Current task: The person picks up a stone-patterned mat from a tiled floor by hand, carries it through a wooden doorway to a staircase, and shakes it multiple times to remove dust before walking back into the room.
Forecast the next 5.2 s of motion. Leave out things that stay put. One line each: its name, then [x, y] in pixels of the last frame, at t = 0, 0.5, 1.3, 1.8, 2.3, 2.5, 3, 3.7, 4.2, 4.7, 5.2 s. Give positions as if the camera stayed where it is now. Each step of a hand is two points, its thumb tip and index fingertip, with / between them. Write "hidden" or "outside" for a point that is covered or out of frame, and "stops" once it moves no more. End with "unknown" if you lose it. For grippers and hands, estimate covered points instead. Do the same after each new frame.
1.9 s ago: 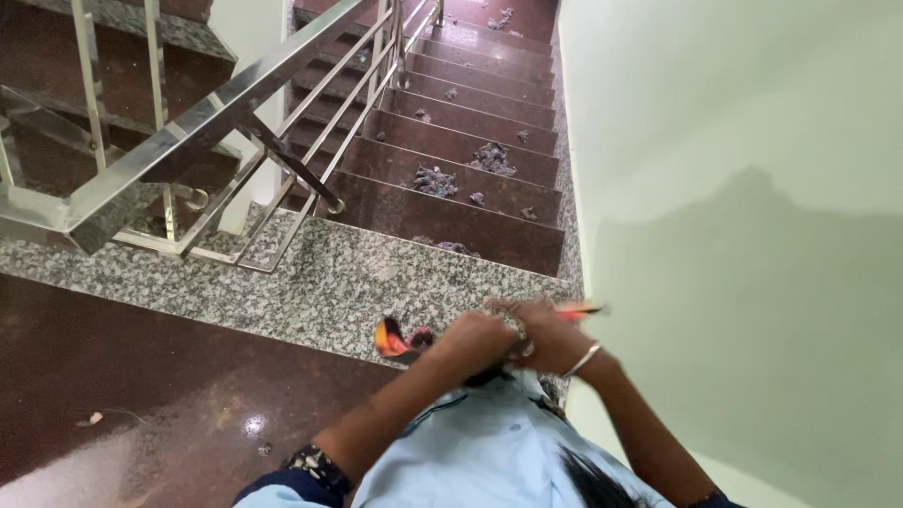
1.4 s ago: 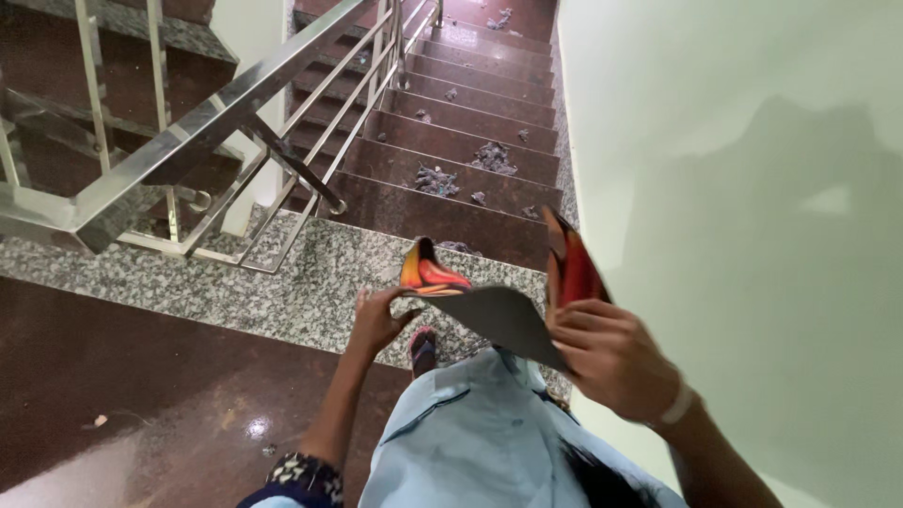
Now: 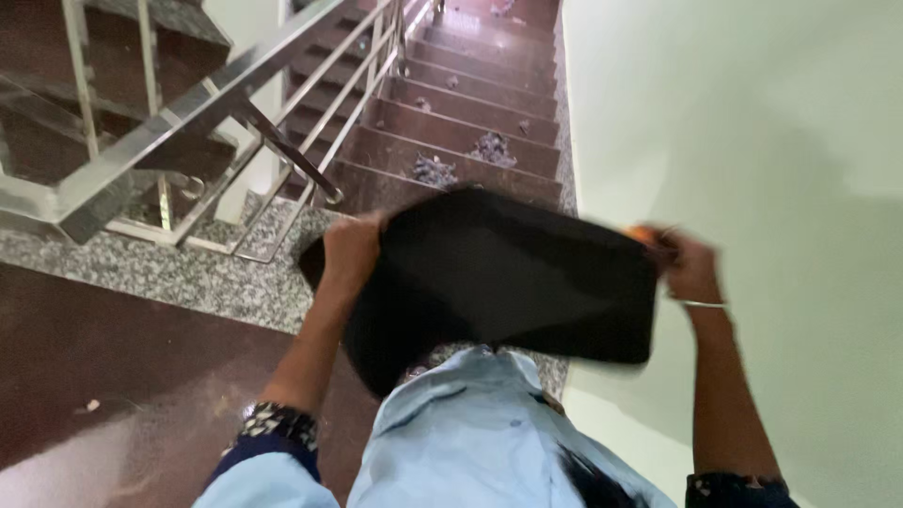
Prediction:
stone-patterned mat with black backing: [494, 275] [484, 291] [490, 304] [486, 267] [496, 236] [488, 246] [476, 268] [414, 304] [271, 410] outside outside
left hand: [375, 225]/[380, 223] [365, 258]/[380, 253] [498, 335]/[496, 320] [415, 229]/[402, 230] [430, 224]/[428, 225] [442, 169]/[431, 170] [423, 279]/[423, 277] [460, 375]/[452, 364] [404, 430]/[395, 415] outside outside
right hand: [664, 252]/[659, 234] [602, 282]/[600, 275] [555, 327]/[553, 311] [568, 235]/[571, 234] [566, 242]/[564, 241] [589, 189]/[588, 187] [549, 280]/[544, 273] [436, 235]/[424, 234] [259, 390]/[246, 389] outside outside

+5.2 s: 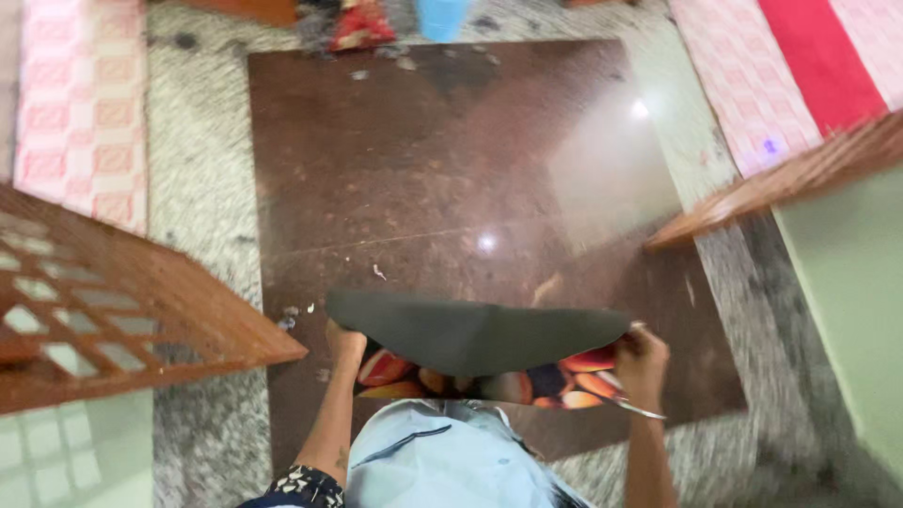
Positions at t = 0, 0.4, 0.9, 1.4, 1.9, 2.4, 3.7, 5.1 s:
stone-patterned mat with black backing: [477, 350] [435, 226] [277, 75] [145, 11] [45, 14] outside outside outside
left hand: [358, 310]/[344, 308] [277, 239]/[269, 241] [175, 103]/[171, 117] [78, 58]/[88, 74] [38, 62]/[35, 76] outside outside outside
right hand: [625, 338]/[620, 327] [531, 147]/[525, 120] [320, 13]/outside outside outside outside outside outside

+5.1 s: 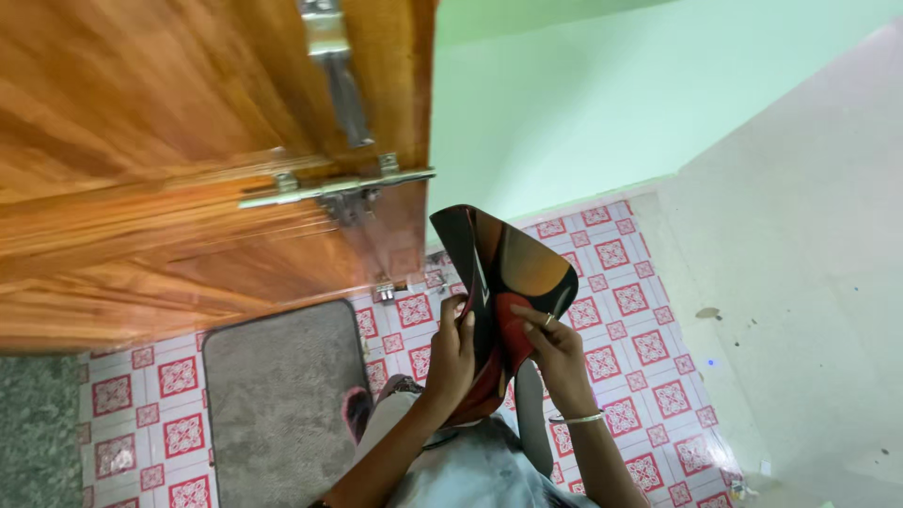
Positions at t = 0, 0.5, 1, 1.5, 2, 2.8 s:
stone-patterned mat with black backing: [497, 296] [707, 220] [819, 218] [868, 245] [810, 276] [839, 304]
left hand: [472, 314]/[467, 299] [685, 243]/[678, 227] [871, 189]/[863, 187] outside/[886, 239] [868, 280]/[825, 273] [809, 261]/[807, 262]
right hand: [525, 327]/[514, 311] [701, 257]/[725, 231] [712, 290]/[774, 285] [830, 283]/[842, 281] [800, 300]/[791, 309] [871, 347]/[866, 347]

